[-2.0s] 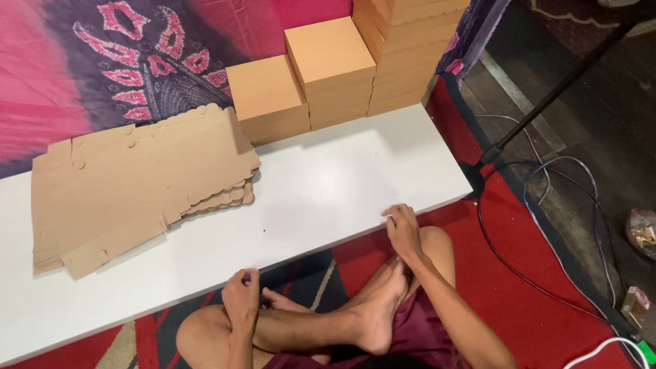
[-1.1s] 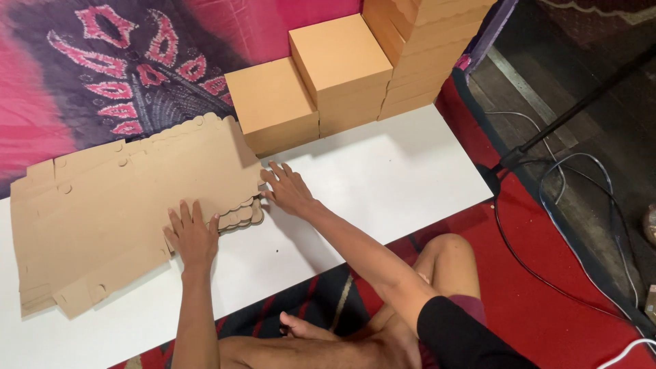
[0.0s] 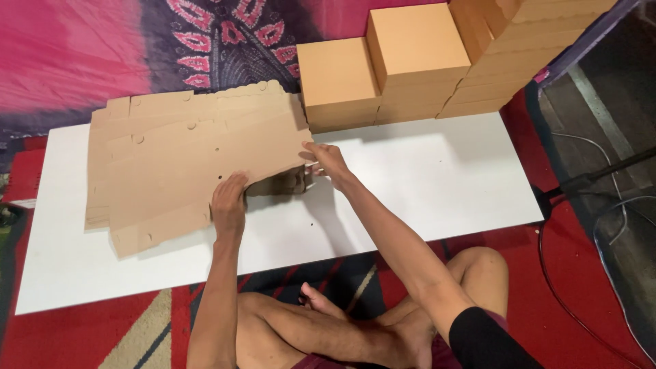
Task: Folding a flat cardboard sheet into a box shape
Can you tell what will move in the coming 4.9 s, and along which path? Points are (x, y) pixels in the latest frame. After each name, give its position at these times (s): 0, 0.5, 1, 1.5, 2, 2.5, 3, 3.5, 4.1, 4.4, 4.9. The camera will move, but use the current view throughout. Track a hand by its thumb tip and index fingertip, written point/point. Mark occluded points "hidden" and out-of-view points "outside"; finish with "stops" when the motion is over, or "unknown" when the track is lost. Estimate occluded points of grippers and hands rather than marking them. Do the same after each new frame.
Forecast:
flat die-cut cardboard box sheet: (210, 167) (264, 218) (344, 223) (360, 217) (364, 208) (376, 205) (405, 203) (428, 203) (441, 196) (439, 196) (435, 200)
left hand: (242, 186)/(247, 179) (293, 252)/(295, 239) (356, 275)/(364, 244) (333, 281)/(325, 234) (324, 268)/(332, 232) (320, 268)/(327, 236) (346, 273)/(336, 234) (345, 271)/(348, 234) (345, 234)/(342, 238) (346, 236)/(342, 243) (346, 237)/(334, 224)
right hand: (302, 144)/(310, 149) (358, 217)/(370, 220) (436, 234)/(443, 236) (449, 225)/(462, 237) (438, 232)/(444, 217) (438, 240)/(446, 215) (421, 236)/(424, 218) (405, 239)/(413, 215) (388, 240)/(390, 224) (369, 241)/(371, 231) (362, 241)/(364, 237)

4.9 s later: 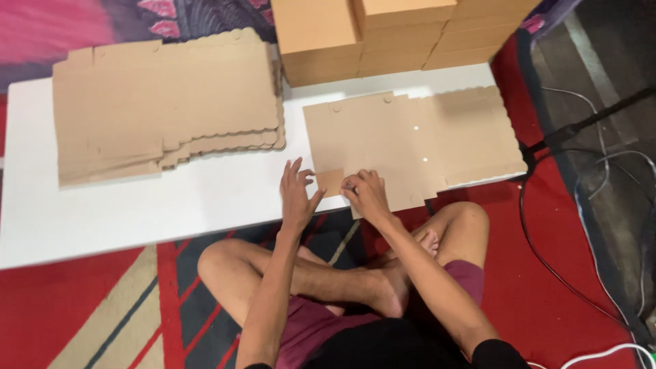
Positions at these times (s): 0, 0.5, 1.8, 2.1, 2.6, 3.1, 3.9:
right hand: (343, 193)/(344, 188) (325, 198)/(343, 187) (321, 196)/(346, 173) (343, 193)/(350, 180) (318, 201)/(341, 178) (342, 195)/(350, 181) (330, 198)/(348, 174)

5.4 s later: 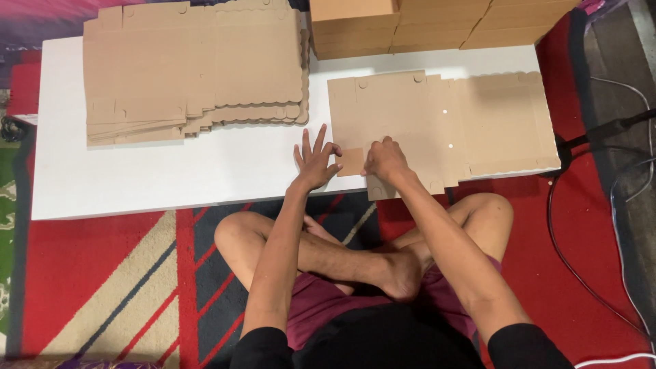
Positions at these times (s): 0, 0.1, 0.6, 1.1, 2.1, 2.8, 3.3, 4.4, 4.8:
right hand: (364, 174)/(372, 164) (366, 174)/(371, 166) (343, 179)/(372, 155) (337, 177)/(368, 159) (351, 181)/(370, 161) (361, 178)/(370, 162) (341, 179)/(369, 160) (350, 178)/(368, 157) (365, 177)/(369, 164)

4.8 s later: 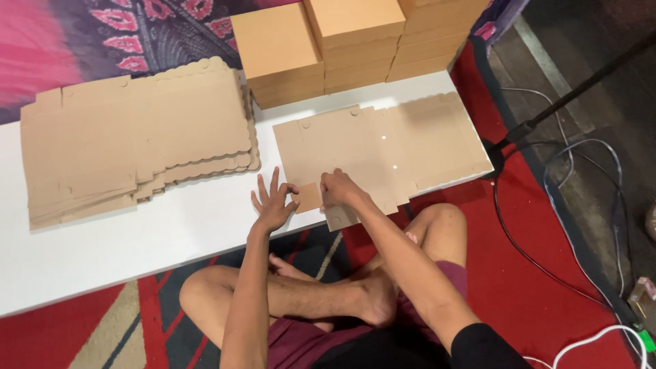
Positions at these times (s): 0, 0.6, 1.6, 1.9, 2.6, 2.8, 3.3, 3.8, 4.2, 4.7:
right hand: (324, 206)/(325, 193) (316, 209)/(325, 187) (323, 203)/(324, 192) (294, 214)/(317, 191) (323, 204)/(325, 197) (299, 214)/(322, 190) (311, 213)/(326, 188) stops

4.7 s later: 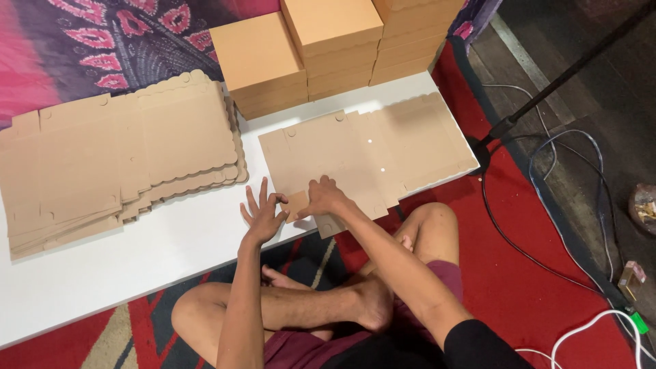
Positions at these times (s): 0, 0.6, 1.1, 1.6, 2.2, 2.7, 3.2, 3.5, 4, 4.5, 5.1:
right hand: (297, 221)/(313, 196) (307, 219)/(314, 194) (288, 225)/(307, 200) (310, 217)/(314, 196) (289, 219)/(309, 194) (312, 215)/(313, 202) (300, 218)/(310, 199) (314, 215)/(313, 201) (297, 220)/(309, 198) (299, 228)/(311, 204) (307, 216)/(311, 203)

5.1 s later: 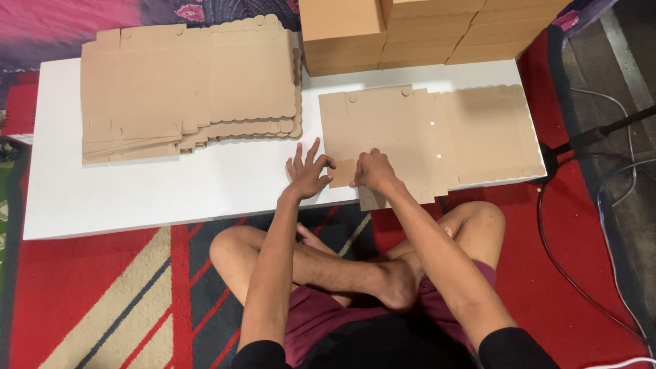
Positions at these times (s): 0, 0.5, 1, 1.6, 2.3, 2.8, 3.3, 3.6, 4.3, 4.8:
left hand: (332, 177)/(332, 169) (330, 177)/(332, 170) (331, 177)/(332, 170) (331, 177)/(332, 170) (332, 178)/(333, 171) (330, 177)/(331, 170) (330, 177)/(332, 170) (329, 178)/(331, 170) (357, 188)/(337, 170) (346, 189)/(307, 160)
right hand: (352, 187)/(359, 176) (330, 187)/(358, 167) (358, 189)/(360, 173) (349, 188)/(360, 170) (334, 188)/(358, 166) (353, 191)/(362, 169) (351, 186)/(361, 166) (354, 177)/(365, 163) (351, 172)/(373, 154) (355, 171)/(395, 129)

